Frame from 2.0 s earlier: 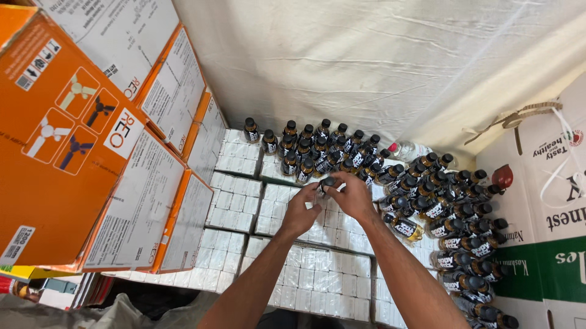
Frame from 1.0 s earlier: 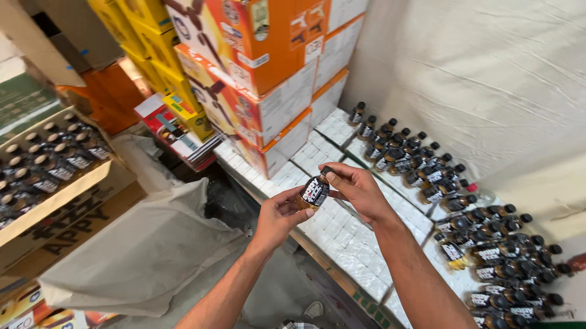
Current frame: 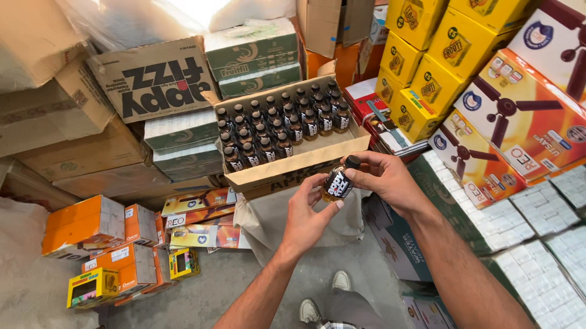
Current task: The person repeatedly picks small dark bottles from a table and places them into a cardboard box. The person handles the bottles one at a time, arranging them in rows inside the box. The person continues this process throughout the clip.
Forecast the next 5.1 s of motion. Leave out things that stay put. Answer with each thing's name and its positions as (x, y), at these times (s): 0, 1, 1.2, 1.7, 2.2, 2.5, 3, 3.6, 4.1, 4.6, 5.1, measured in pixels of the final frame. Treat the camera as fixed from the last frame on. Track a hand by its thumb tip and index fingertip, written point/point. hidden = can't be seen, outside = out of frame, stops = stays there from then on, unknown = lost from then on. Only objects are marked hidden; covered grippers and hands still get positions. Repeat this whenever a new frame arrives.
small dark Appy Fizz bottle: (339, 182) (297, 140) (296, 141) (302, 141) stops
left hand: (342, 205)/(327, 174) (288, 120)/(292, 113) (287, 123)/(290, 118) (277, 131)/(281, 110) (311, 146)/(317, 147) (349, 178)/(353, 164) (505, 251)/(505, 253) outside outside outside outside
right hand: (344, 173)/(340, 160) (298, 137)/(291, 125) (298, 140)/(291, 128) (309, 116)/(304, 108) (353, 139)/(349, 130) (389, 185)/(391, 169) (557, 278)/(555, 263) outside outside outside outside

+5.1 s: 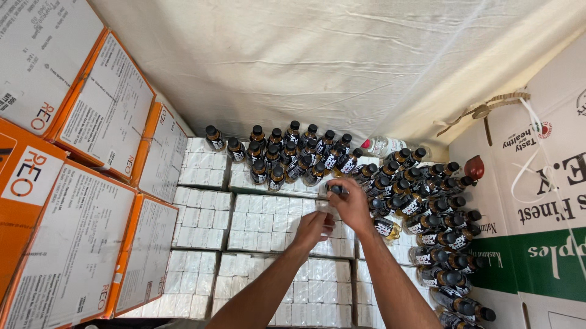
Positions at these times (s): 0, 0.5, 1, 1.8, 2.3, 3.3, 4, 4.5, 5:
small dark Appy Fizz bottle: (335, 191) (338, 245) (313, 309) outside outside outside outside stops
left hand: (325, 211)/(333, 216) (324, 253)/(339, 252) outside outside outside outside outside outside outside
right hand: (329, 194)/(328, 183) (349, 239)/(347, 221) outside/(311, 292) outside outside outside outside outside outside

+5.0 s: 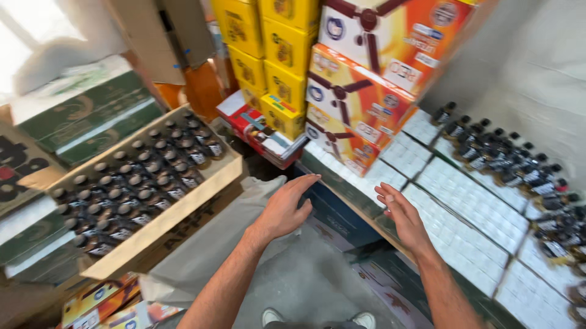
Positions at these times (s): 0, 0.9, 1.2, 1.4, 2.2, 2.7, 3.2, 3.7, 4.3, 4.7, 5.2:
small dark Appy Fizz bottle: hidden (578, 225) (578, 225) (579, 227) (546, 227) (567, 251) (503, 237) (372, 223) (244, 196) (206, 167) (209, 158)
left hand: (307, 204)/(317, 177) (544, 242)/(547, 226) (564, 244)/(562, 231) (582, 233)/(572, 227) (579, 236)/(580, 208) (583, 257)/(574, 235) (516, 249)/(502, 224) (372, 243)/(364, 217) (238, 219)/(221, 192) (160, 170)/(186, 159) (183, 168)/(183, 154)
right hand: (388, 198)/(381, 184) outside (579, 263)/(584, 248) outside (576, 212)/(580, 207) outside (540, 207)/(517, 205) (379, 185)/(367, 198) (229, 180)/(225, 183) (185, 157)/(190, 150) (195, 158)/(196, 151)

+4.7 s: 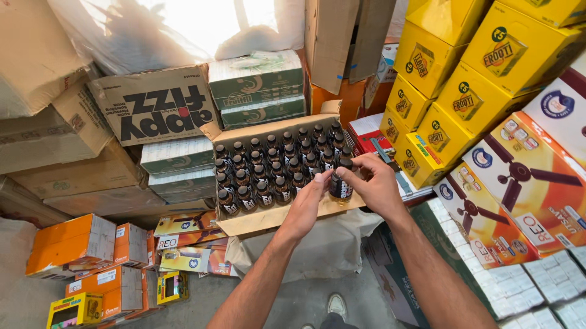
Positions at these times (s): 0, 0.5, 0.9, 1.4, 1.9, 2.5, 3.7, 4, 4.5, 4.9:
small dark Appy Fizz bottle: (342, 181) (336, 170) (331, 178) (334, 174) stops
left hand: (319, 173)/(333, 169) (319, 172)/(323, 159) (318, 184)/(321, 168) (315, 170)/(323, 155) (341, 219)/(346, 204) (461, 320)/(467, 310) outside outside outside outside
right hand: (339, 169)/(343, 164) (332, 168)/(333, 160) (331, 172)/(333, 165) (343, 162)/(344, 157) (365, 219)/(366, 206) outside outside outside outside outside

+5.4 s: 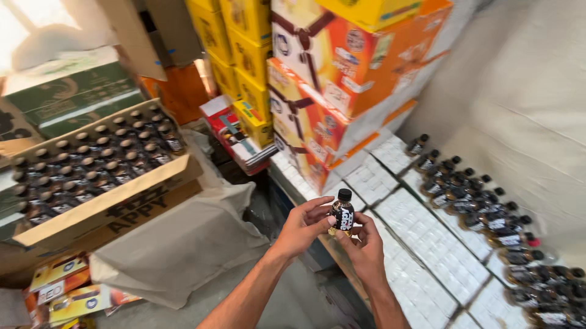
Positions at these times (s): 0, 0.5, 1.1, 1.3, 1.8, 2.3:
small dark Appy Fizz bottle: (342, 215) (162, 188) (126, 132) (129, 129) (152, 141) (129, 136)
left hand: (334, 219)/(335, 199) (183, 197)/(180, 177) (140, 148)/(142, 129) (137, 148)/(145, 130) (143, 157)/(149, 144) (110, 145)/(112, 122)
right hand: (338, 232)/(350, 213) (190, 181)/(194, 165) (131, 129)/(129, 116) (139, 129)/(138, 119) (152, 142)/(150, 135) (150, 108)/(149, 103)

